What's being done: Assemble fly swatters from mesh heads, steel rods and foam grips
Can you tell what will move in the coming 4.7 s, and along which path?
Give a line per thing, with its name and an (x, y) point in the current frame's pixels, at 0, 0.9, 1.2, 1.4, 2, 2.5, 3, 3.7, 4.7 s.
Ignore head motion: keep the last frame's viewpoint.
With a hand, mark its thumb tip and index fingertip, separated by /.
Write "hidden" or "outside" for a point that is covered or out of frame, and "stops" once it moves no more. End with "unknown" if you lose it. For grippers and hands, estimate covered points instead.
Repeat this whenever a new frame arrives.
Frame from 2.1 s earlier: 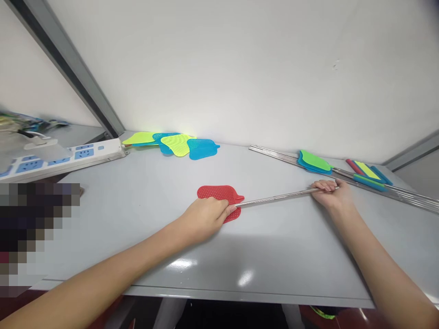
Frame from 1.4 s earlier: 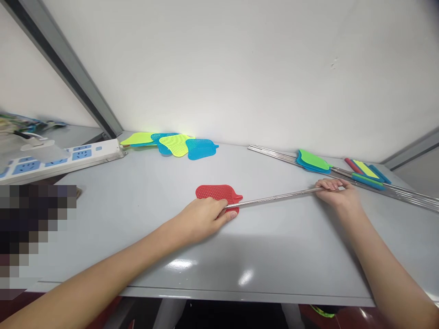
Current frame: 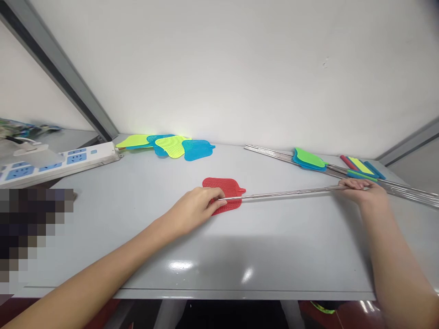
telescopic steel rod: (291, 194) (292, 194) (292, 195) (291, 199) (283, 198) (278, 198) (273, 198) (266, 200) (265, 205)
left hand: (225, 199)/(224, 207) (225, 200)/(223, 208) (229, 202)/(219, 214) (233, 209)/(222, 221) (232, 208)/(222, 219) (231, 208)/(222, 219) (232, 206)/(223, 218) (234, 208)/(224, 218) (242, 217)/(235, 226)
right hand: (363, 180)/(368, 186) (364, 180)/(370, 186) (364, 181)/(370, 187) (360, 181)/(366, 187) (353, 181)/(355, 189) (341, 179)/(343, 188) (334, 180)/(336, 189) (318, 182)/(319, 192) (318, 183)/(318, 191)

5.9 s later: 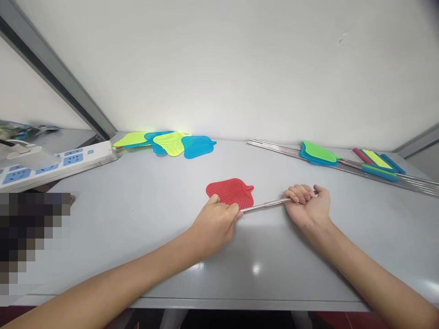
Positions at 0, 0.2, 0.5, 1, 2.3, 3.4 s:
telescopic steel rod: (265, 205) (264, 206) (261, 204) (254, 187) (215, 246) (227, 248)
left hand: (238, 215)/(231, 227) (241, 217)/(232, 231) (241, 215)/(235, 227) (231, 196)/(232, 197) (206, 175)/(207, 190) (217, 191)/(221, 209)
right hand: (313, 186)/(313, 198) (310, 184)/(312, 194) (305, 181)/(309, 189) (294, 172)/(289, 173) (206, 297)/(236, 309) (217, 266)/(244, 283)

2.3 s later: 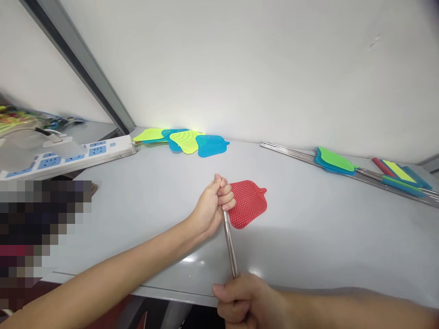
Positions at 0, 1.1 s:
telescopic steel rod: (230, 245) (241, 248)
left hand: (222, 174)/(223, 188) (232, 191)/(236, 209)
right hand: (220, 293)/(249, 309) (231, 265)/(257, 285)

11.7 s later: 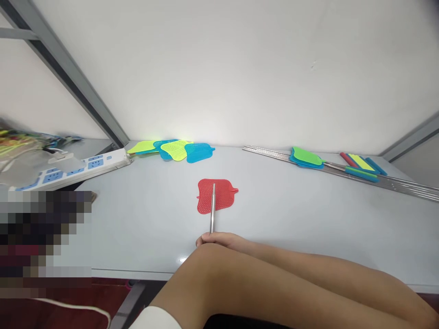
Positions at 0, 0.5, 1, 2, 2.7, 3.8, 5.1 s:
telescopic steel rod: (213, 218) (214, 217) (222, 215) (218, 207) (223, 215) (217, 210) (212, 196)
right hand: (202, 236)/(199, 249) (205, 233)/(204, 246) (216, 228)/(215, 238) (223, 215)/(217, 230) (229, 216)/(227, 236) (224, 215)/(212, 224) (224, 215)/(214, 221)

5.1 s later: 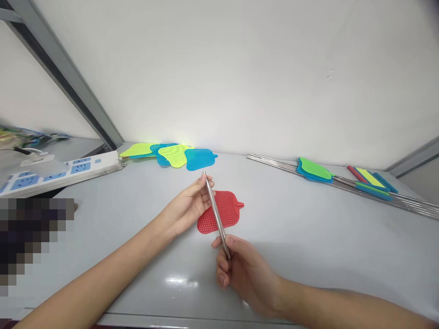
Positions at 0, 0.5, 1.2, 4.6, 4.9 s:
telescopic steel rod: (217, 215) (222, 200) (235, 197) (228, 201) (226, 200)
red foam grip: (357, 175) (357, 175) (357, 175) (340, 151) (266, 176)
left hand: (208, 177)/(211, 179) (204, 174)/(209, 177) (214, 185)/(219, 186) (222, 192)/(231, 200) (218, 190)/(229, 199)
right hand: (231, 238)/(219, 246) (243, 214)/(228, 216) (259, 201)/(245, 199) (342, 161)/(344, 152) (278, 180)/(274, 176)

